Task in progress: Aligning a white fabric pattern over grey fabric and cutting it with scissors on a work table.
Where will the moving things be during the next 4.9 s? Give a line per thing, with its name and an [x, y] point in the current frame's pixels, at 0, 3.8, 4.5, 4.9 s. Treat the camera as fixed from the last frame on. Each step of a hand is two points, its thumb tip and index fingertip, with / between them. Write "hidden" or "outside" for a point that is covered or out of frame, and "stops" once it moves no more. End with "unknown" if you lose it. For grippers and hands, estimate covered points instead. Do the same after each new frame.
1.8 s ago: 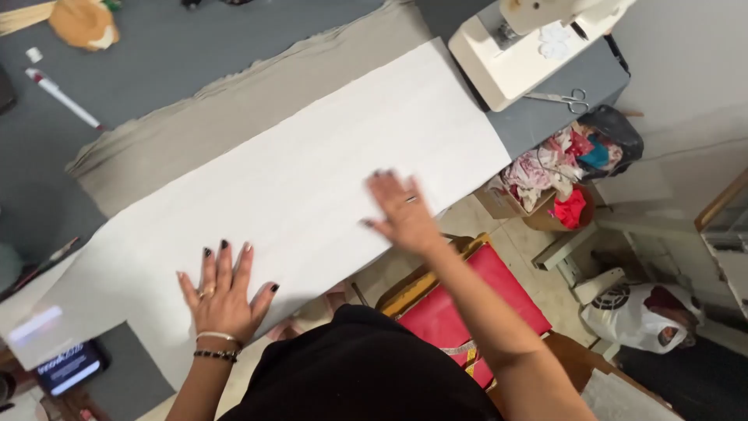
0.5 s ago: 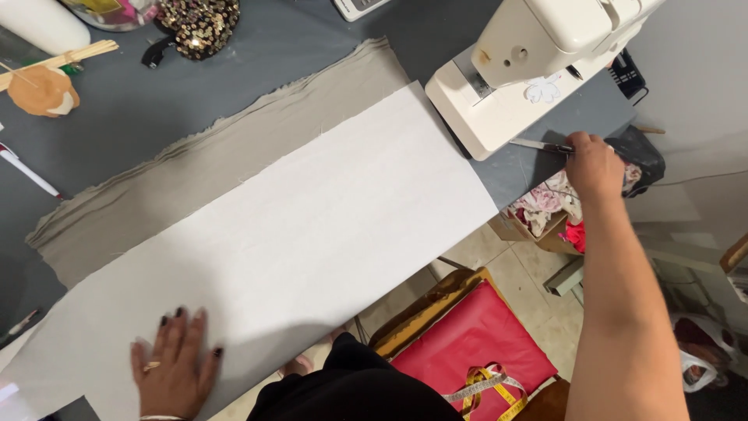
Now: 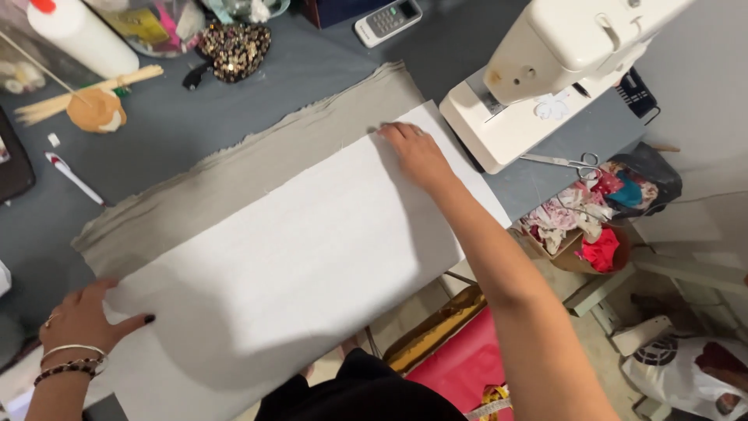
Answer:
white fabric pattern: [292, 267] [359, 305] [288, 270] [284, 278]
right hand: [416, 153]/[382, 133] [606, 112]/[592, 109] [469, 92]/[449, 85] [440, 108]/[422, 105]

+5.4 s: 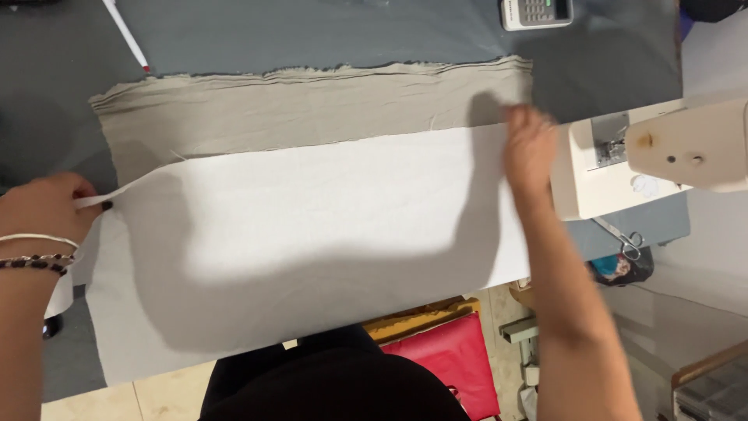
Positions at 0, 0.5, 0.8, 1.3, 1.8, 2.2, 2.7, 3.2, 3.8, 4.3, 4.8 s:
white fabric pattern: [310, 240] [318, 236] [318, 241] [301, 239] [284, 242] [289, 248] [276, 259] [271, 266] [271, 266] [264, 243] [277, 241]
left hand: [95, 205]/[89, 201] [91, 206]/[89, 198] [72, 211]/[78, 206] [43, 219]/[49, 210] [242, 228]/[216, 181] [184, 249]/[129, 210] [218, 313]/[178, 274] [169, 321]/[147, 292] [160, 235]/[130, 189] [139, 180]/[127, 163] [152, 185]/[138, 170]
right hand: [507, 128]/[506, 116] [485, 138]/[518, 117] [479, 142]/[513, 117] [471, 142]/[511, 114] [370, 208]/[370, 167] [465, 145]/[485, 111] [358, 262]/[379, 217] [446, 239]/[455, 210] [358, 72]/[348, 62] outside [309, 13]/[300, 23]

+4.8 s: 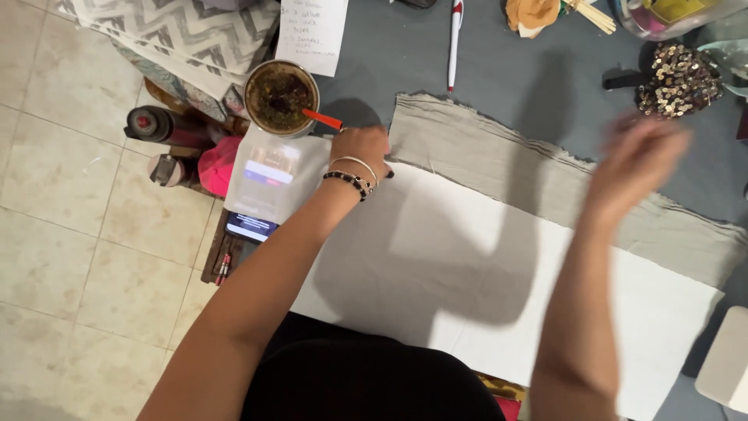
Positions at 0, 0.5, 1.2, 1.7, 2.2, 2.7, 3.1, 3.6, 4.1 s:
white fabric pattern: [479, 281] [488, 292] [486, 291] [486, 293] [483, 289] [484, 291] [486, 291] [483, 288] [488, 298]
left hand: [384, 171]/[381, 154] [392, 174]/[385, 149] [394, 180]/[389, 152] [393, 190]/[381, 169] [389, 177]/[381, 162] [394, 180]/[384, 170] [392, 181]/[383, 175] [385, 175]/[383, 164] [417, 242]/[423, 194]
right hand: [651, 135]/[631, 135] [424, 195]/[424, 195] [431, 194]/[431, 194] [433, 196]/[431, 195] [421, 196]/[422, 200] [411, 197]/[414, 199] [416, 203]/[414, 201] [414, 200]/[421, 194] [466, 252]/[486, 224]

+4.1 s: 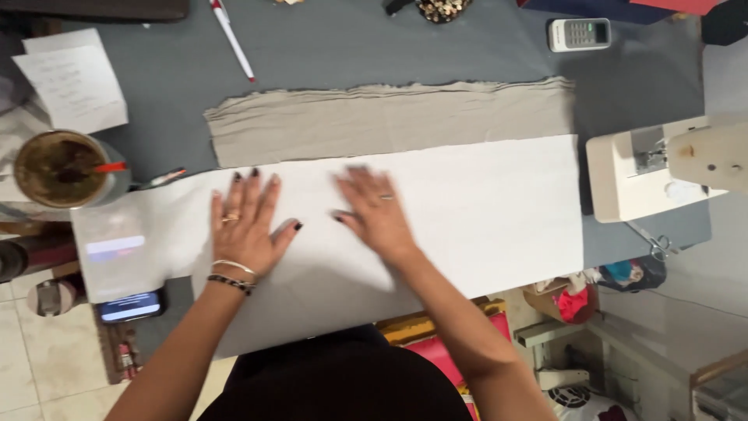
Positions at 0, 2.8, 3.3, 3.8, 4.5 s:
white fabric pattern: [380, 240] [365, 234] [359, 238] [378, 387] [413, 235]
left hand: [295, 226]/[276, 182] outside outside outside [365, 250]/[372, 226]

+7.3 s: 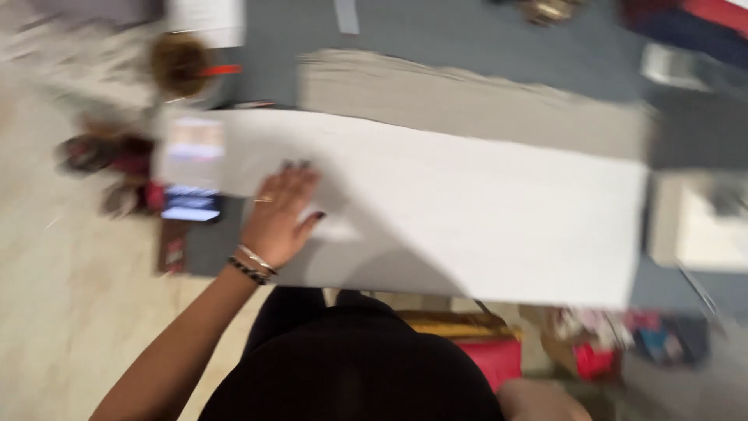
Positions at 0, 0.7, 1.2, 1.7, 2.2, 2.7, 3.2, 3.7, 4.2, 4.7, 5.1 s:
white fabric pattern: [415, 210] [415, 210] [415, 210] [415, 210] [415, 210] [415, 210] [415, 210] [415, 210] [415, 210] [438, 225] [437, 222]
grey fabric: [467, 105] [467, 105] [467, 105] [467, 105] [467, 105] [467, 105] [467, 105] [467, 105] [467, 105] [529, 131] [522, 134]
sequined heart pincushion: [549, 9] [549, 9] [549, 9] outside outside [504, 22] [506, 20] [514, 30] stops
dark-headed pin: hidden hidden hidden hidden hidden hidden hidden hidden [529, 178] [514, 166] [513, 171]
left hand: [316, 213]/[315, 175] [345, 194]/[322, 144] [334, 255]/[327, 211] [324, 256]/[314, 217] [325, 250]/[315, 211] [330, 255]/[321, 217] [332, 254]/[325, 218] [437, 223]/[452, 196] [492, 149]/[504, 115] [521, 160]/[508, 123] [506, 164]/[500, 131]

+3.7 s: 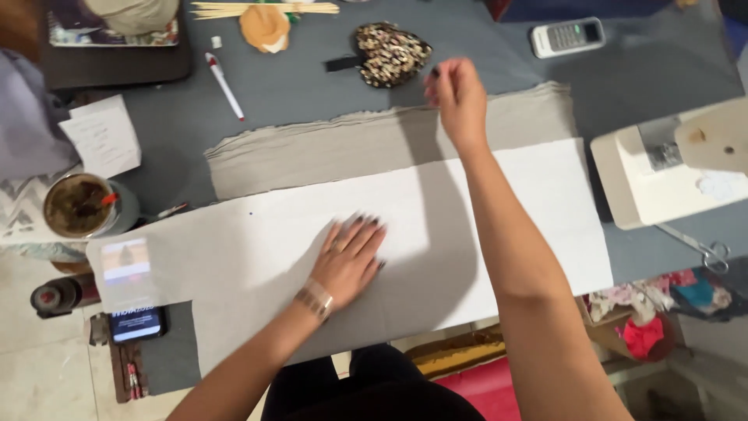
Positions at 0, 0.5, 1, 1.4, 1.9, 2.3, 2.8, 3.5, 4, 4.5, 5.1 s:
white fabric pattern: [392, 257] [392, 257] [395, 257] [393, 254] [394, 252] [387, 255] [393, 266] [393, 266] [393, 266] [393, 266] [438, 243]
grey fabric: [386, 140] [386, 140] [443, 140] [441, 144] [437, 148] [433, 150] [394, 150] [394, 150] [394, 150] [394, 150] [355, 134]
dark-headed pin: hidden [462, 183] [441, 178] [441, 183] [437, 184] [440, 185] [438, 180] [438, 180] hidden hidden hidden
left hand: [378, 262]/[383, 231] [417, 168]/[415, 134] [441, 172]/[423, 140] [430, 181]/[418, 150] [437, 179]/[421, 149] [428, 179]/[415, 160] [409, 126]/[413, 109] [405, 237]/[416, 196] [412, 243]/[423, 202] [476, 209]/[492, 193] [549, 164]/[557, 150]
right hand: [440, 75]/[438, 82] [472, 186]/[467, 181] [454, 175]/[454, 176] [455, 183]/[457, 184] [451, 183]/[451, 184] [452, 181]/[453, 183] [462, 172]/[468, 155] [412, 54]/[407, 41] [422, 56]/[418, 47] [529, 166]/[526, 164] [584, 182]/[585, 182]

